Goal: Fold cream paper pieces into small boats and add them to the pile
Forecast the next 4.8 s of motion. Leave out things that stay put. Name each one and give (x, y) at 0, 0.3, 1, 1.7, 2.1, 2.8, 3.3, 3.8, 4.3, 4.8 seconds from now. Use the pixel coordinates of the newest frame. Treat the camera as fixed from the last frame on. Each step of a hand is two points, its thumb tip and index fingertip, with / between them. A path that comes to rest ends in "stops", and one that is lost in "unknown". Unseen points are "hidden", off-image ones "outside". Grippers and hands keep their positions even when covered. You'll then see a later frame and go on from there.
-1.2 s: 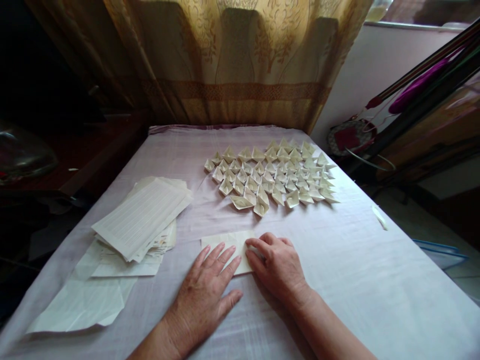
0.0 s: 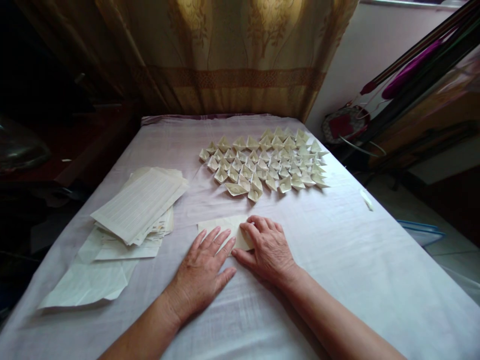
cream paper piece: (223, 233) (224, 236) (224, 236) (224, 236) (224, 236) (224, 236) (222, 231) (222, 229) (222, 228) (233, 238)
left hand: (232, 268)/(235, 241) (230, 268)/(235, 241) (216, 282)/(228, 255) (209, 266)/(208, 266) (206, 264)/(218, 260) (192, 274)/(194, 273) (234, 249)/(232, 249) (238, 249)/(234, 250) (236, 242)/(236, 244) (232, 256)/(235, 252)
right hand: (234, 249)/(241, 230) (252, 244)/(249, 228) (253, 243)/(250, 228) (254, 243)/(250, 229) (227, 281)/(220, 258) (251, 260)/(243, 251) (248, 253)/(247, 250) (251, 247)/(250, 248) (252, 249)/(242, 238) (246, 264)/(245, 263)

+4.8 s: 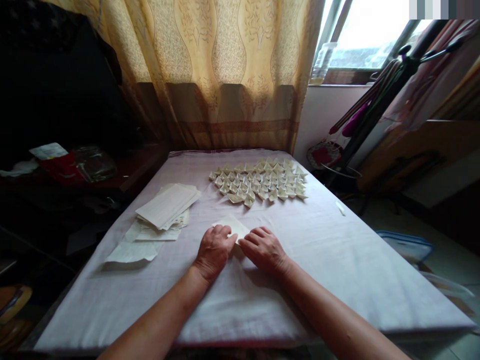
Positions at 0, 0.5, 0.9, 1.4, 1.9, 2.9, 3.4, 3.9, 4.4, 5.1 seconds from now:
cream paper piece: (233, 229) (233, 248) (232, 249) (229, 239) stops
left hand: (232, 241)/(234, 240) (220, 258)/(230, 256) (217, 265)/(228, 260) (216, 244)/(218, 241) (232, 261)/(235, 244) (233, 259)/(235, 241) (233, 258)/(235, 241) (233, 259)/(234, 241) (232, 259)/(235, 241) (231, 266)/(237, 245)
right hand: (242, 244)/(242, 247) (248, 248)/(240, 244) (249, 255)/(241, 250) (241, 241)/(243, 247) (242, 239)/(244, 246) (242, 234)/(245, 242) (242, 234)/(245, 242) (242, 234)/(245, 242) (241, 236)/(245, 239) (242, 243)/(242, 241)

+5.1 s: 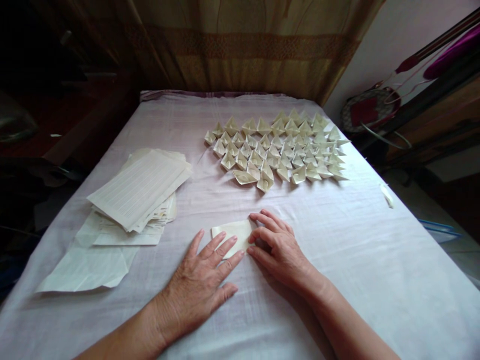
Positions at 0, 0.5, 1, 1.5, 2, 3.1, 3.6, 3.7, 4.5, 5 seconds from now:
cream paper piece: (233, 238) (232, 239) (233, 239) (233, 235) (233, 230) (233, 243) (230, 236) (228, 234) (225, 233) (225, 230)
left hand: (236, 284)/(245, 254) (211, 294)/(225, 262) (205, 267)/(212, 263) (222, 255)/(227, 252) (231, 255)/(228, 245) (217, 250)/(230, 248) (218, 244)/(219, 242) (217, 242)/(222, 229) (214, 236)/(218, 220) (218, 247)/(234, 238)
right hand: (252, 247)/(251, 245) (251, 247)/(251, 244) (252, 247)/(251, 244) (252, 245)/(250, 238) (242, 245)/(238, 249) (254, 252)/(241, 251) (243, 240)/(244, 247) (240, 237)/(243, 243) (238, 231)/(241, 239) (236, 230)/(242, 236)

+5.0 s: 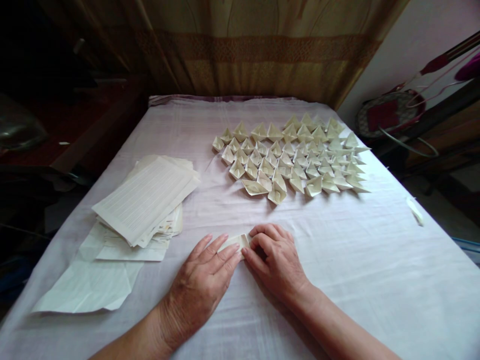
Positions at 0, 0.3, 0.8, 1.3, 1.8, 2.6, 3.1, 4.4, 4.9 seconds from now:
cream paper piece: (234, 246) (235, 246) (234, 246) (233, 246) (233, 246) (235, 248) (233, 249) (234, 249) (248, 247)
left hand: (228, 267)/(245, 256) (235, 273)/(245, 255) (236, 274)/(243, 250) (237, 274)/(242, 249) (234, 275)/(243, 256) (231, 288)/(239, 264) (219, 291)/(227, 270) (220, 285)/(228, 267) (236, 264)/(245, 259)
right hand: (246, 247)/(253, 253) (248, 247)/(250, 244) (246, 245)/(247, 244) (246, 245)/(245, 242) (248, 246)/(245, 242) (252, 250)/(243, 242) (253, 247)/(243, 241) (248, 252)/(246, 240) (262, 259)/(258, 265)

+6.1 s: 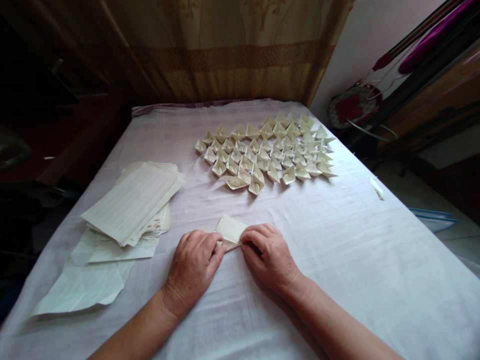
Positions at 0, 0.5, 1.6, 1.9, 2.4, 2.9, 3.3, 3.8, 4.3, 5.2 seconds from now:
cream paper piece: (231, 232) (231, 232) (230, 232) (230, 232) (230, 232) (231, 232) (228, 234) (226, 236) (230, 232) (224, 244)
left hand: (223, 245)/(222, 245) (222, 246)/(222, 242) (225, 250)/(231, 244) (226, 250)/(231, 244) (226, 250)/(230, 245) (225, 255)/(231, 244) (222, 267)/(232, 252) (207, 271)/(218, 258) (227, 254)/(227, 247) (214, 272)/(226, 262)
right hand: (246, 243)/(241, 246) (246, 250)/(234, 247) (254, 250)/(240, 253) (249, 252)/(234, 248) (248, 251)/(233, 248) (246, 253)/(230, 246) (246, 255)/(232, 249) (245, 254)/(233, 250) (245, 252)/(233, 248) (238, 266)/(225, 259)

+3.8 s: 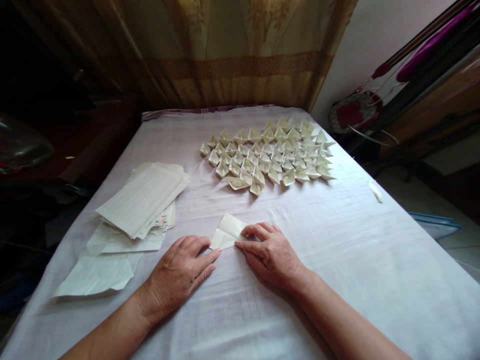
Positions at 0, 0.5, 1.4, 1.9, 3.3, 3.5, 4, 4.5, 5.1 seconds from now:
cream paper piece: (228, 232) (232, 228) (226, 239) (222, 240) (221, 236) (221, 237) (221, 236) (225, 237) (226, 237)
left hand: (210, 263)/(220, 252) (229, 249)/(229, 242) (216, 263)/(228, 256) (217, 265)/(228, 256) (217, 263)/(230, 254) (217, 264)/(230, 255) (217, 263)/(230, 255) (216, 262)/(231, 256) (215, 267)/(230, 258)
right hand: (245, 249)/(234, 245) (246, 247)/(234, 243) (239, 260)/(227, 252) (234, 241)/(236, 245) (229, 239)/(234, 241) (230, 239)/(233, 241) (230, 239)/(233, 241) (243, 235)/(243, 230) (238, 242)/(239, 234)

